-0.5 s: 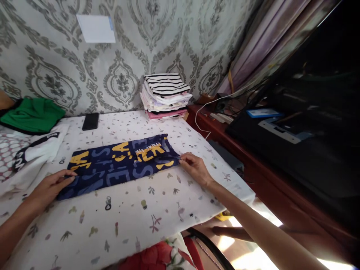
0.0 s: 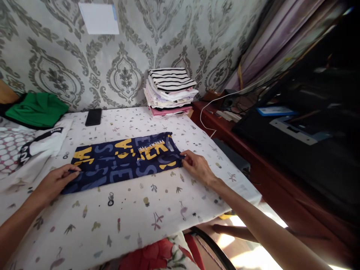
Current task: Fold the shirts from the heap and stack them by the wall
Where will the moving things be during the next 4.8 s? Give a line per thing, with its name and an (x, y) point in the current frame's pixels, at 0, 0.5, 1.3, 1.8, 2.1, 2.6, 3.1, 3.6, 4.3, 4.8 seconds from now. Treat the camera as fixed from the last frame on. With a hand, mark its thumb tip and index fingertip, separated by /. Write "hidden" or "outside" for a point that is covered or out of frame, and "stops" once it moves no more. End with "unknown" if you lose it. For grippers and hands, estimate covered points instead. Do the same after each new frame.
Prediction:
navy shirt with yellow lettering: (124, 160) (126, 160) (126, 159) (126, 161) (128, 160) (129, 159) (131, 160) (127, 159) (130, 158) (146, 154)
right hand: (183, 159)/(180, 157) (165, 146)/(165, 145) (166, 148)/(169, 150) (165, 145)/(166, 143) (148, 156)/(146, 147) (148, 160)/(146, 148) (145, 148)/(146, 139) (129, 154)/(128, 150) (82, 177)/(79, 178) (123, 170)/(129, 166)

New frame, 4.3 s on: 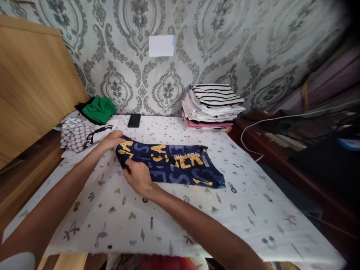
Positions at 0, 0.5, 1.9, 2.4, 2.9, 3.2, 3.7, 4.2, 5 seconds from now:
navy shirt with yellow lettering: (166, 163) (191, 165) (189, 166) (188, 166) (181, 167) (194, 171) (194, 169) (190, 170) (183, 167)
left hand: (126, 141)/(122, 140) (165, 142)/(164, 141) (156, 158)/(154, 148) (158, 160)/(154, 156) (161, 153)/(156, 146) (190, 158)/(184, 152) (179, 159)/(180, 153) (176, 154)/(179, 149) (183, 190)/(188, 175)
right hand: (127, 170)/(124, 170) (163, 173)/(167, 171) (175, 143)/(171, 139) (183, 148)/(177, 143) (170, 146)/(161, 143) (196, 148)/(180, 151) (188, 153)/(187, 143) (184, 174)/(176, 166) (172, 151)/(170, 146)

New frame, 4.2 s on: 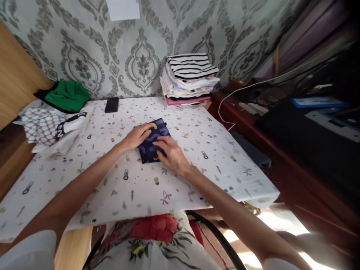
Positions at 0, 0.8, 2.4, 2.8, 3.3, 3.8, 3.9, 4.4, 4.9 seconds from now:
navy shirt with yellow lettering: (154, 140) (155, 144) (165, 139) (198, 52) (196, 60) (190, 62) stops
white shirt with red lattice pattern: (41, 124) (41, 124) (41, 124) (41, 124) (41, 124) (41, 124) (41, 124) (25, 122) (14, 126)
left hand: (151, 131)/(155, 127) (160, 163)/(165, 149) (152, 133)/(149, 127) (185, 46)/(179, 35) (166, 97)/(164, 92) (82, 108)/(84, 106) (70, 105)/(69, 104) (55, 119)/(58, 121) (35, 119)/(48, 120)
right hand: (159, 148)/(152, 142) (150, 130)/(149, 126) (181, 129)/(179, 128) (213, 51)/(214, 52) (180, 56)/(185, 50) (182, 49)/(185, 48) (179, 55)/(180, 54) (131, 129)/(130, 132) (120, 148)/(122, 153)

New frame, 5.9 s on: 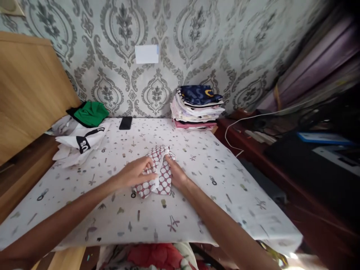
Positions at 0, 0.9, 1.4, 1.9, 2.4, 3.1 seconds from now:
white shirt with red lattice pattern: (156, 173) (148, 161) (148, 166) (143, 162) (138, 102) (144, 159)
left hand: (155, 172)/(152, 168) (126, 161)/(122, 158) (126, 170)/(125, 170) (128, 149)/(126, 144) (115, 148)/(115, 145) (101, 124)/(102, 121)
right hand: (164, 154)/(156, 154) (149, 178)/(149, 174) (151, 163)/(153, 166) (130, 141)/(131, 143) (163, 66)/(162, 76) (213, 119)/(213, 127)

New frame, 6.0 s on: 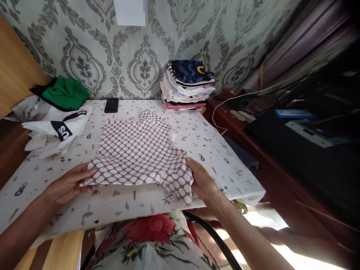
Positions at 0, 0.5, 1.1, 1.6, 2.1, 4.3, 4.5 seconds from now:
white shirt with red lattice pattern: (141, 154) (140, 160) (140, 167) (146, 165) stops
left hand: (99, 171)/(99, 170) (99, 185)/(99, 184) (168, 139)/(171, 141) (170, 127)/(173, 127) (168, 134)/(174, 130) (109, 148)/(109, 150) (109, 137)/(109, 139)
right hand: (184, 156)/(177, 159) (186, 186)/(182, 186) (188, 158)/(191, 160) (190, 158)/(189, 151) (189, 150)/(183, 147) (182, 145)/(180, 146) (179, 127)/(181, 133)

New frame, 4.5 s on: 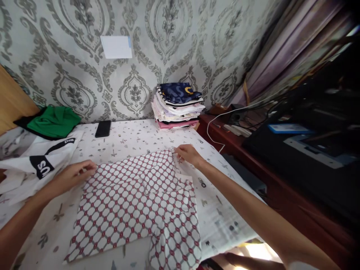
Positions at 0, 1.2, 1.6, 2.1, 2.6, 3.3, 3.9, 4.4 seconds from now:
white shirt with red lattice pattern: (138, 204) (143, 198) (140, 202) (139, 199) (132, 205) (140, 200) (137, 200) (137, 202)
left hand: (95, 169)/(95, 171) (107, 185)/(104, 167) (89, 174)/(94, 172) (110, 181)/(112, 174) (82, 187)/(78, 172) (107, 179)/(104, 164) (110, 223)/(116, 210) (74, 254)/(96, 241)
right hand: (173, 151)/(176, 157) (160, 158)/(159, 149) (111, 182)/(107, 172) (95, 167)/(97, 169) (107, 183)/(102, 176) (160, 153)/(163, 145) (189, 233)/(181, 218) (201, 257)/(185, 252)

